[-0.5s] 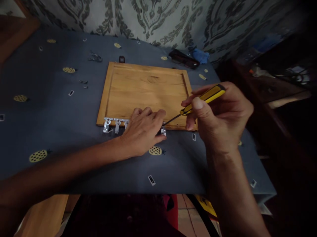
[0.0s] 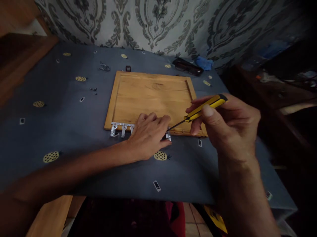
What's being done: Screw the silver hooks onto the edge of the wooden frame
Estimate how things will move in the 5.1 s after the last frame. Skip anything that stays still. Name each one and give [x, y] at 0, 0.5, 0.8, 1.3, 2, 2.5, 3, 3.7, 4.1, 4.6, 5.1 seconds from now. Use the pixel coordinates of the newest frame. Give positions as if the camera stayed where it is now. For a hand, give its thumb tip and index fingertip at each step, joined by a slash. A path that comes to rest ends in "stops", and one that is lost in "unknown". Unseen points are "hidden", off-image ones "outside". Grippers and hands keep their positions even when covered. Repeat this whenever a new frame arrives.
yellow and black screwdriver: [199, 112] [198, 113] [200, 116] [210, 115] [201, 116] [198, 116] [216, 112] [220, 114] [217, 114] [215, 116] [230, 115]
right hand: [197, 108]/[194, 103] [204, 111]/[198, 97] [198, 113]/[205, 111] [216, 103]/[225, 106] [201, 106]/[207, 107] [202, 108]/[194, 115] [219, 98]/[213, 113] [220, 100]/[214, 116] [216, 101]/[211, 118] [208, 108]/[204, 123] [235, 104]/[220, 119]

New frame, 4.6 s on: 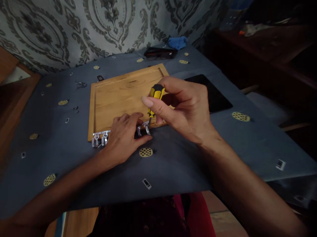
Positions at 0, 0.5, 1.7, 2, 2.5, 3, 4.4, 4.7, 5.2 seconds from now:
yellow and black screwdriver: [154, 104] [159, 100] [153, 105] [155, 105] [155, 104] [151, 107] [143, 107] [145, 107] [153, 100]
left hand: [147, 134]/[143, 120] [148, 135]/[144, 117] [148, 134]/[143, 120] [147, 134]/[143, 120] [148, 134]/[144, 119] [150, 135]/[147, 127] [151, 136]/[145, 130] [151, 136]/[146, 127] [150, 136]/[147, 126]
right hand: [136, 100]/[154, 112] [144, 92]/[164, 104] [135, 102]/[155, 113] [135, 101]/[159, 112] [134, 104]/[161, 112] [132, 108]/[153, 116] [137, 100]/[137, 96] [137, 97]/[152, 104] [143, 86]/[157, 98]

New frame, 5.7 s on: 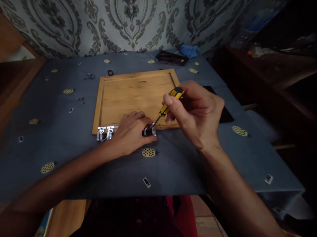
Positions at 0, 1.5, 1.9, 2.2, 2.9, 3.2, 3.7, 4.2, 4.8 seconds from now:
yellow and black screwdriver: [167, 106] [167, 107] [167, 107] [167, 107] [166, 107] [165, 107] [165, 107] [178, 102] [169, 104]
left hand: [155, 138]/[151, 127] [149, 138]/[144, 127] [150, 139]/[144, 127] [155, 140]/[148, 126] [154, 138]/[148, 128] stops
right hand: [159, 98]/[169, 106] [158, 98]/[171, 108] [157, 98]/[171, 108] [157, 100]/[170, 108] [158, 99]/[170, 108] [158, 98]/[171, 109] [157, 100]/[168, 107] [180, 86]/[178, 95] [169, 92]/[171, 102]

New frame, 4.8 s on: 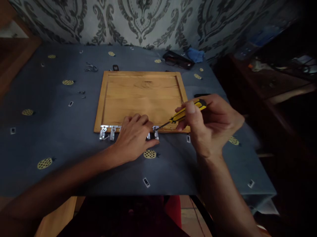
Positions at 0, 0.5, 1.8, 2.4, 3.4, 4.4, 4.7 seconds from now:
yellow and black screwdriver: [182, 114] [176, 121] [221, 189] hidden [209, 140] [191, 118] [184, 118]
right hand: [185, 102]/[183, 112] [173, 117]/[179, 105] unknown

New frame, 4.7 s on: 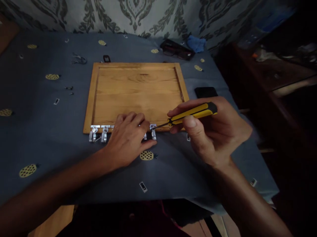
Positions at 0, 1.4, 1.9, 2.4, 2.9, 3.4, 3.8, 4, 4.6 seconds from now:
yellow and black screwdriver: [184, 117] [170, 124] [168, 138] [165, 133] [162, 122] [195, 111] [187, 113] [182, 114] [180, 117]
right hand: [180, 117]/[176, 107] [156, 123]/[178, 121] [164, 143]/[170, 120] [156, 132]/[173, 127] [157, 128]/[161, 117] [206, 100]/[205, 90] [193, 103]/[191, 99] [186, 102]/[186, 102] [176, 116]/[181, 101]

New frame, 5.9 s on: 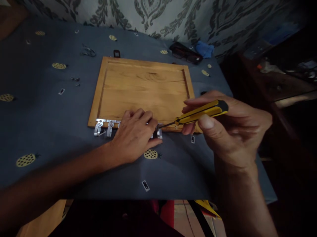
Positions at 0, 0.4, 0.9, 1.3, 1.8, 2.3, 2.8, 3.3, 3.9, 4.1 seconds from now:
yellow and black screwdriver: [193, 116] [195, 121] [194, 122] [195, 122] [204, 117] [196, 118] [196, 121] [222, 116] [198, 117] [197, 117]
right hand: [191, 118]/[189, 102] [181, 121]/[191, 117] [185, 121]/[189, 111] [181, 122]/[197, 116] [196, 113]/[204, 115] [186, 116]/[195, 109] [179, 122]/[195, 116] [217, 108]/[217, 109] [188, 114]/[200, 117] [189, 113]/[198, 115]

